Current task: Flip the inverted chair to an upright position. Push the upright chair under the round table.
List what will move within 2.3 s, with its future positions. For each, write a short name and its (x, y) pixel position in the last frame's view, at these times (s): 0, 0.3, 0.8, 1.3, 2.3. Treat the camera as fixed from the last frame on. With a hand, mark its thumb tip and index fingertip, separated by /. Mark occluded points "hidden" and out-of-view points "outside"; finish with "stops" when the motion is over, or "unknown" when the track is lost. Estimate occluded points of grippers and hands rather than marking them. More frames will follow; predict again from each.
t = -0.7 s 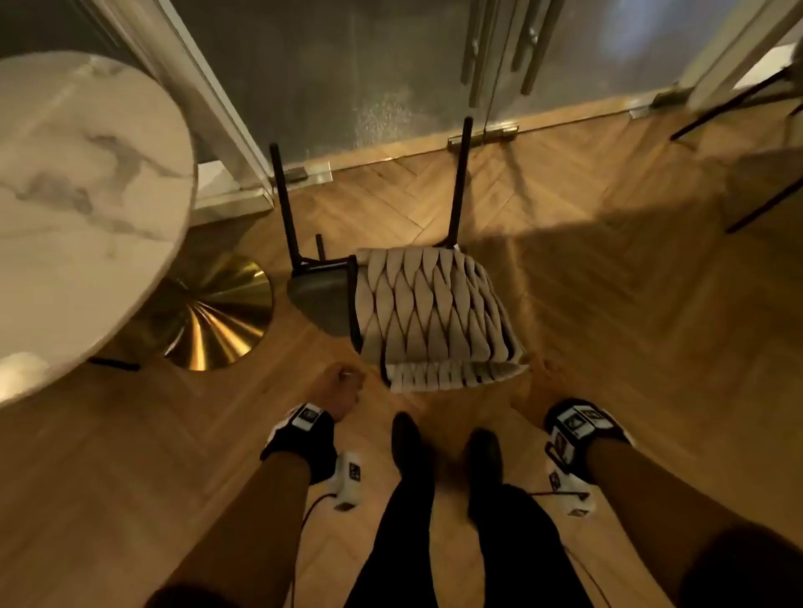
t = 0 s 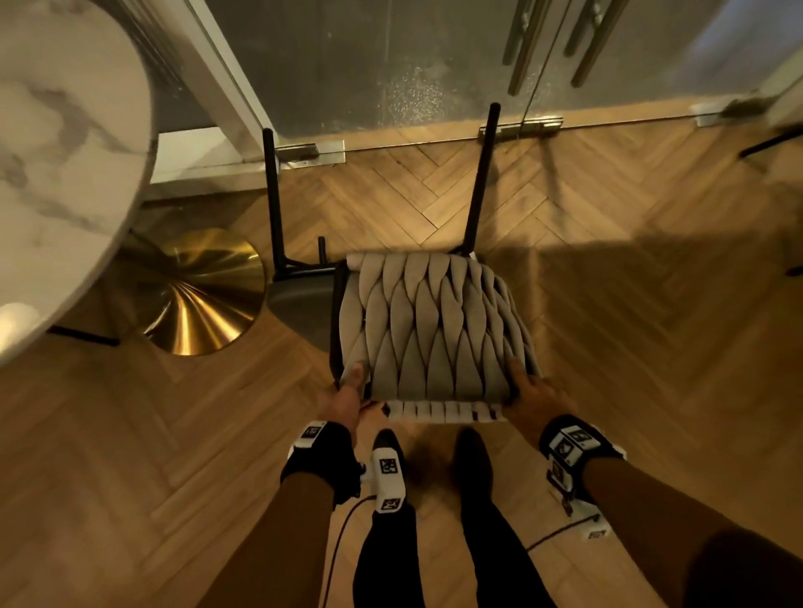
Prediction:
gray woven-back chair: (401, 316) (420, 326) (436, 315) (430, 274) (421, 245)
left hand: (364, 364)/(370, 374) (359, 318)/(360, 327) (331, 196)/(333, 213) (400, 491)/(385, 412) (407, 384)/(411, 365)
right hand: (503, 402)/(514, 354) (538, 365)/(547, 317) (578, 359)/(587, 344) (560, 297)/(574, 276) (524, 308)/(523, 298)

